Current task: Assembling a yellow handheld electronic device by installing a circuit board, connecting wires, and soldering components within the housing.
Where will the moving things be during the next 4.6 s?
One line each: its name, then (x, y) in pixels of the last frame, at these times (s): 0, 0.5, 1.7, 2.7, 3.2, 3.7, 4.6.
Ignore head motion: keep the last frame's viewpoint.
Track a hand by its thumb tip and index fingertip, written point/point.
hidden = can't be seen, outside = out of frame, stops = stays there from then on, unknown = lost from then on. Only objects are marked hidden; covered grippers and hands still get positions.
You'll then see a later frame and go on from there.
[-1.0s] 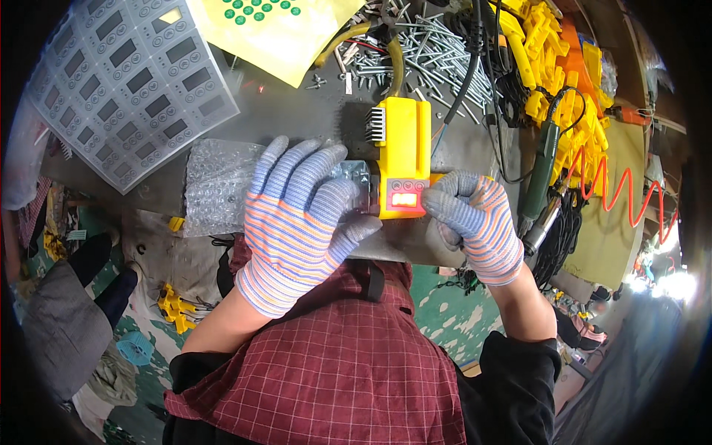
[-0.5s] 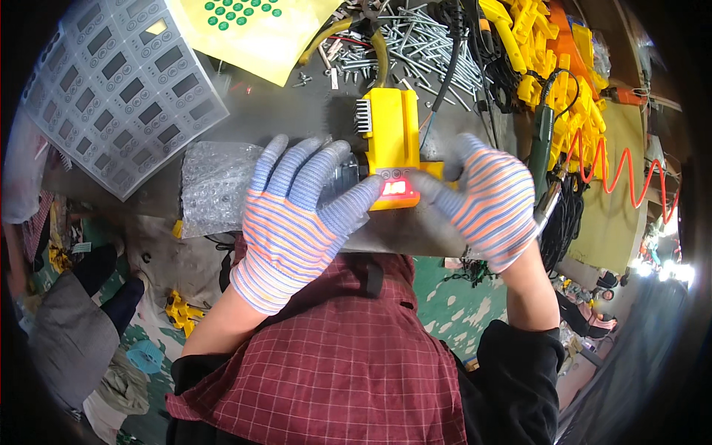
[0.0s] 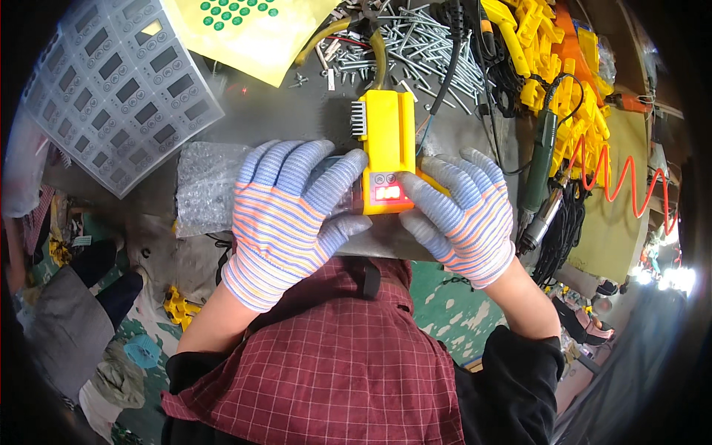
yellow electronic device: (388, 154) (385, 153) (384, 142) (386, 143) (387, 141) (385, 140) (391, 118)
bubble wrap sleeve: (209, 188) (207, 185) (203, 179) (205, 188) (205, 186) (197, 176) (279, 152)
left hand: (364, 223)/(357, 154) (368, 223)/(347, 146) (360, 213)/(344, 137) (357, 215)/(343, 141) (353, 217)/(343, 138) (317, 217)/(312, 134) (332, 199)/(323, 111)
right hand: (410, 220)/(406, 179) (406, 215)/(399, 178) (411, 212)/(393, 171) (404, 215)/(385, 172) (410, 214)/(394, 169) (410, 204)/(395, 173) outside

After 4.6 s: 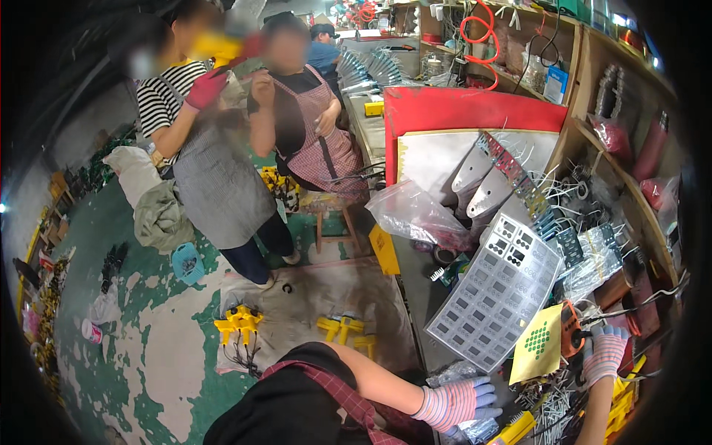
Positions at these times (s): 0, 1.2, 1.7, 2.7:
yellow electronic device: (514, 429) outside (470, 436) outside
bubble wrap sleeve: (467, 400) (455, 391) (446, 362) (473, 393)
left hand: (453, 438)/(499, 406) (477, 431)/(481, 429) (447, 424)/(484, 396) (483, 442)/(498, 442)

